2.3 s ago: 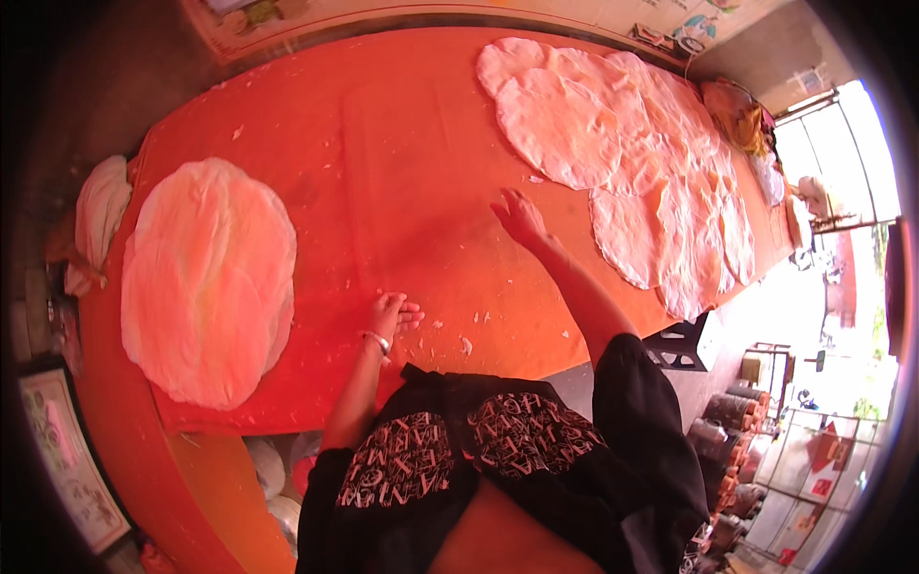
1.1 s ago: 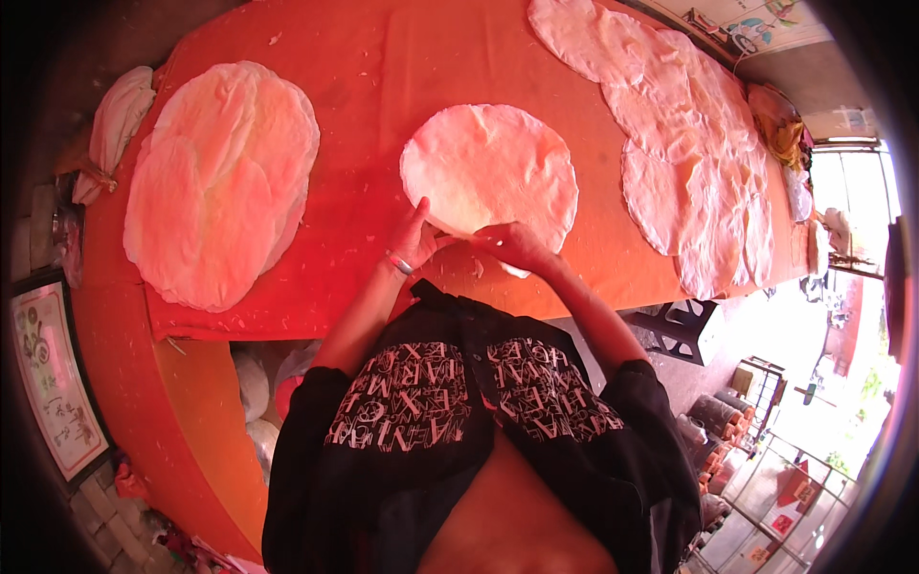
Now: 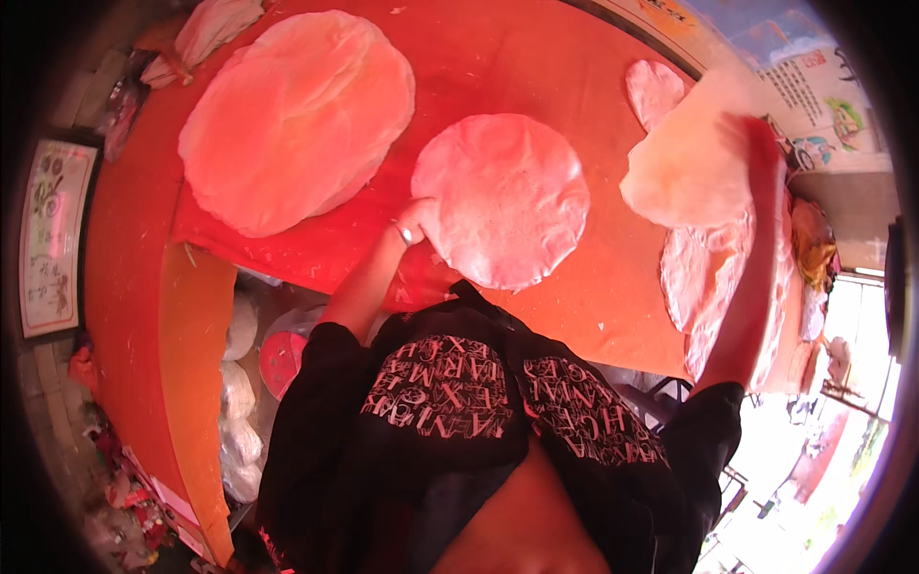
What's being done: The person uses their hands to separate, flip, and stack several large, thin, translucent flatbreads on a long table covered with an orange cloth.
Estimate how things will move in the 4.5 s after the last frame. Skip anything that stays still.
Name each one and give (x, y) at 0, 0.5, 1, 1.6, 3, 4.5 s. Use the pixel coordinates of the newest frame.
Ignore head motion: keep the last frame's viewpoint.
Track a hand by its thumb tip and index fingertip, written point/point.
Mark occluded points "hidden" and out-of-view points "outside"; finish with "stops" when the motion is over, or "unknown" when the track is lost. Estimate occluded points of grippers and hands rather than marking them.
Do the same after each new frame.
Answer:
thin round flatbread: (696, 155) (502, 203) (476, 139) (357, 50) stops
thin round flatbread: (501, 201) (431, 151) (472, 142) hidden hidden hidden
thin round flatbread: hidden hidden hidden (680, 114) (616, 131) (696, 80)
thin round flatbread: hidden hidden hidden hidden (679, 154) (598, 179)
left hand: (435, 201)/(446, 201) (434, 185)/(453, 186) (411, 110)/(425, 102) (437, 200)/(444, 207) (465, 216)/(473, 232) (424, 194)/(435, 189)
right hand: (733, 129)/(731, 119) (499, 282)/(493, 271) (486, 269)/(493, 238) (557, 226)/(562, 216) (617, 206)/(617, 189) (717, 112)/(706, 101)

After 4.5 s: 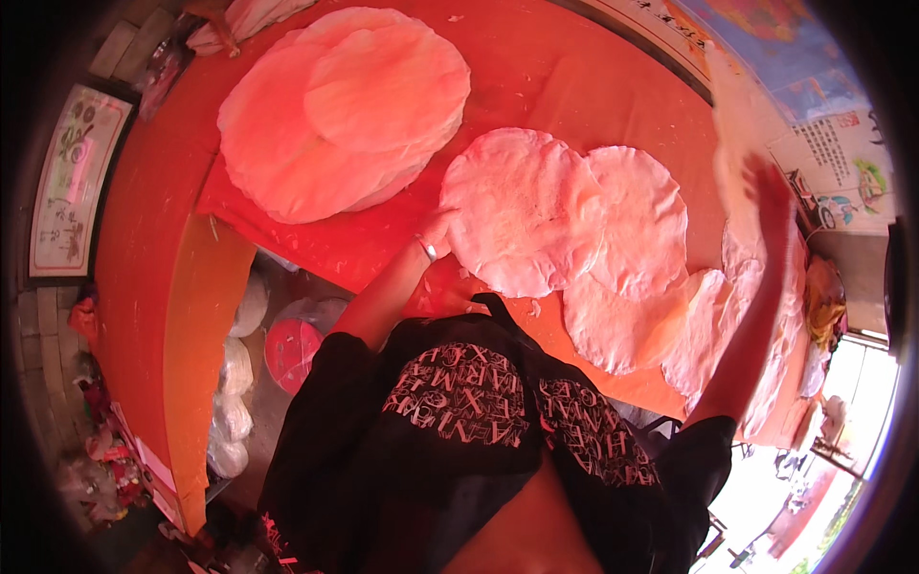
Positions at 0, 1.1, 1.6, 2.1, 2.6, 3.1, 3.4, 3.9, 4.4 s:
thin round flatbread: (742, 136) (360, 132) (365, 141) stops
thin round flatbread: (523, 212) (352, 140) hidden hidden hidden hidden hidden hidden hidden
thin round flatbread: (635, 218) (631, 217) (632, 213) (606, 229) (592, 227) (735, 200) (612, 149) (541, 189) (373, 61)
thin round flatbread: hidden hidden hidden hidden (537, 219) (533, 211) (524, 221) (541, 197) (372, 66)
thin round flatbread: (622, 319) (622, 319) (622, 319) (622, 319) (622, 319) (622, 319) (622, 319) (622, 319) (614, 299)
left hand: (463, 206)/(474, 202) (338, 84)/(336, 80) (547, 204)/(548, 216) (552, 188)/(570, 199) (541, 216)/(545, 215) (475, 187)/(480, 186) (471, 178)/(481, 174) (503, 136)/(513, 123) (344, 107)/(355, 113)
right hand: (757, 169)/(747, 157) (576, 255)/(595, 236) (598, 245)/(597, 236) (545, 239)/(576, 212) (611, 229)/(605, 229) (793, 200)/(787, 194) (606, 217)/(599, 202) (572, 288)/(584, 258) (563, 295)/(593, 271)

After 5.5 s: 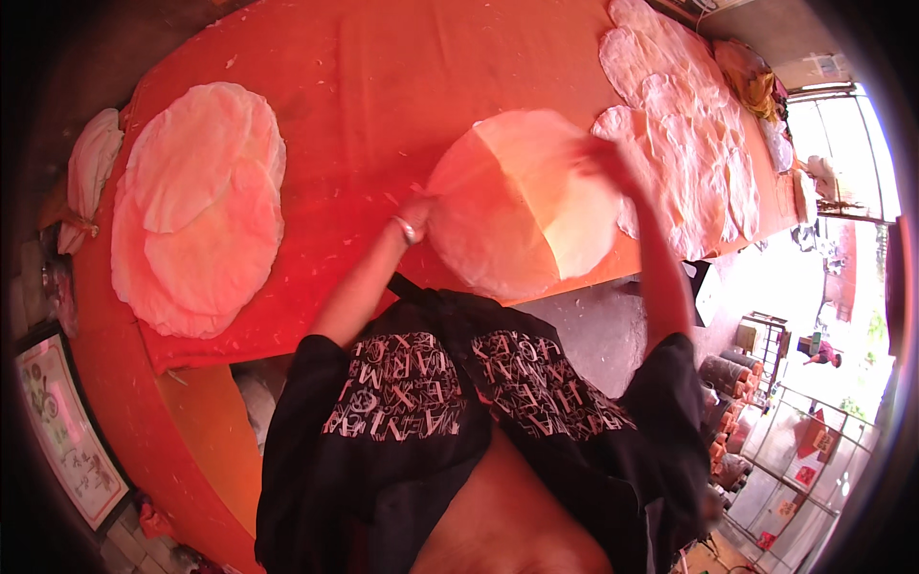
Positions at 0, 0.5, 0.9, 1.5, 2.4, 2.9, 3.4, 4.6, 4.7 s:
thin round flatbread: (553, 187) (650, 82) (373, 172) (389, 182) (410, 182) (410, 188) (411, 196) (113, 270) (105, 270)
thin round flatbread: (485, 222) (429, 191) (428, 255) (431, 259) (436, 260) (433, 265) (431, 197) (125, 267) (116, 267)
left hand: (440, 200)/(445, 197) (350, 186)/(364, 186) (348, 200)/(366, 194) (329, 190)/(359, 183) (351, 190)/(361, 185) (351, 194)/(359, 188) (358, 174)/(365, 165) (108, 203)/(108, 196) (98, 203)/(96, 194)
right hand: (583, 158)/(577, 151) (624, 36)/(615, 33) (478, 215)/(453, 202) (499, 225)/(487, 219) (513, 223)/(504, 219) (494, 238)/(489, 239) (487, 258)/(472, 262) (496, 243)/(485, 250) (493, 245)/(483, 251)

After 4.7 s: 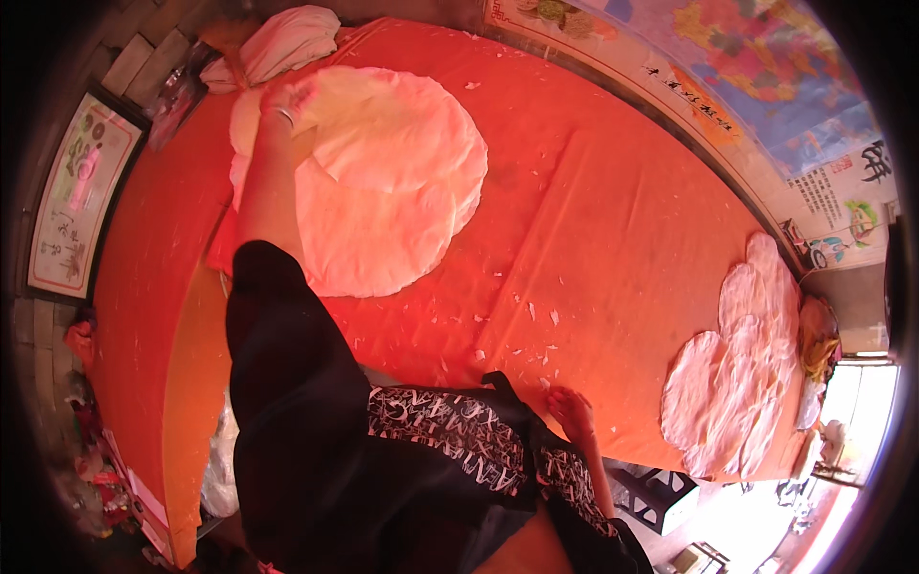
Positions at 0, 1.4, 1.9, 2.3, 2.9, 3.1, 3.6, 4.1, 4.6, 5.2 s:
thin round flatbread: (266, 143) (401, 186) stops
thin round flatbread: (696, 392) (724, 401) (734, 411) (735, 419) (785, 384) (810, 384) (772, 438) (773, 448) stops
thin round flatbread: hidden hidden hidden (721, 434) (721, 434) (721, 434) (721, 434) (726, 431) (756, 428) (666, 365)
left hand: (298, 81)/(301, 73) (539, 338)/(536, 337) (598, 358)/(595, 350) (636, 388)/(649, 367) (625, 407)/(635, 381) (629, 399)/(637, 376) (623, 356)/(618, 342) (634, 404)/(650, 376) (640, 405)/(654, 378) (640, 429)/(639, 425)
right hand: (573, 391)/(561, 391) (659, 382)/(678, 381) (679, 391)/(691, 374) (661, 411)/(676, 385) (812, 377)/(812, 374) (832, 357)/(831, 352) (673, 423)/(674, 417) (680, 436)/(700, 422) (765, 436)/(765, 429) (642, 432)/(656, 406)

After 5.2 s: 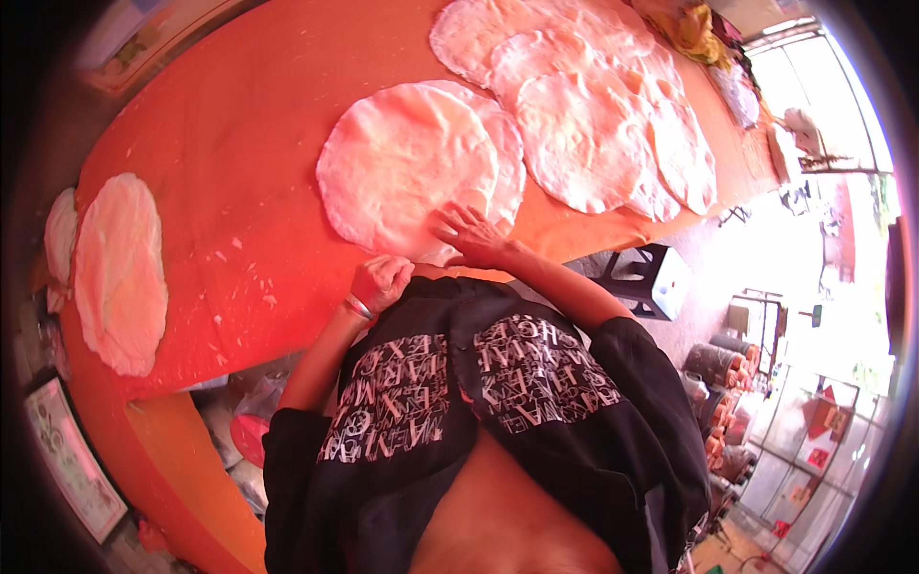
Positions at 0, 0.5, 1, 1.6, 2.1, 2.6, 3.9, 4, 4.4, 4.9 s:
thin round flatbread: (580, 141) (580, 141) (604, 133) (566, 46) (494, 142) (499, 138) (498, 143) (533, 114) outside (430, 121)
thin round flatbread: hidden hidden hidden hidden hidden hidden (444, 182) (446, 173) (432, 170) (490, 206)
left hand: (409, 263)/(406, 259) (440, 232)/(423, 194) (432, 234)/(419, 195) (440, 201)/(432, 181) (436, 167)/(453, 165) (457, 164)/(463, 161) (422, 189)/(418, 181) (399, 200)/(396, 195) (353, 205)/(331, 209) (434, 209)/(411, 179)
right hand: (451, 255)/(437, 218) (532, 182)/(556, 152) (565, 190)/(554, 159) (549, 126)/(536, 106) (458, 205)/(453, 162) (478, 171)/(465, 163) (524, 122)/(519, 120) (571, 86)/(568, 83) (563, 6)/outside (518, 144)/(521, 123)

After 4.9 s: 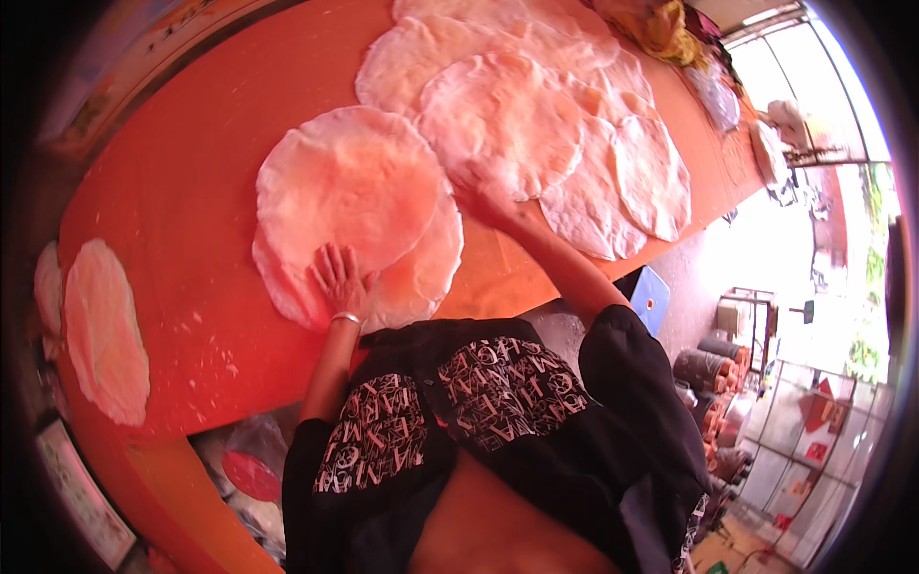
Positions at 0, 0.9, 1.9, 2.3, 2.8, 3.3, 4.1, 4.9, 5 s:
thin round flatbread: (503, 125) (484, 64) (422, 190) (584, 68) (320, 206) (315, 212) stops
thin round flatbread: hidden hidden (382, 235) (410, 205) (435, 200) (435, 200) (435, 200) hidden hidden
thin round flatbread: (405, 65) (405, 65) (405, 65) (405, 65) (405, 65) (448, 74) (380, 60) (392, 231) (409, 211)
left hand: (373, 273)/(347, 245) (367, 263)/(344, 241) (366, 247)/(364, 241) (358, 249)/(356, 247) (329, 274)/(308, 262) (381, 257)/(356, 231) (369, 248)/(351, 226) (354, 240)/(359, 232) (350, 251)/(350, 247)
right hand: (456, 197)/(459, 172) (547, 9)/outside (440, 191)/(430, 186) (654, 41)/(641, 38) (380, 261)/(359, 250) (504, 118)/(529, 107) (486, 0)/outside (401, 241)/(392, 225) (465, 184)/(455, 180)

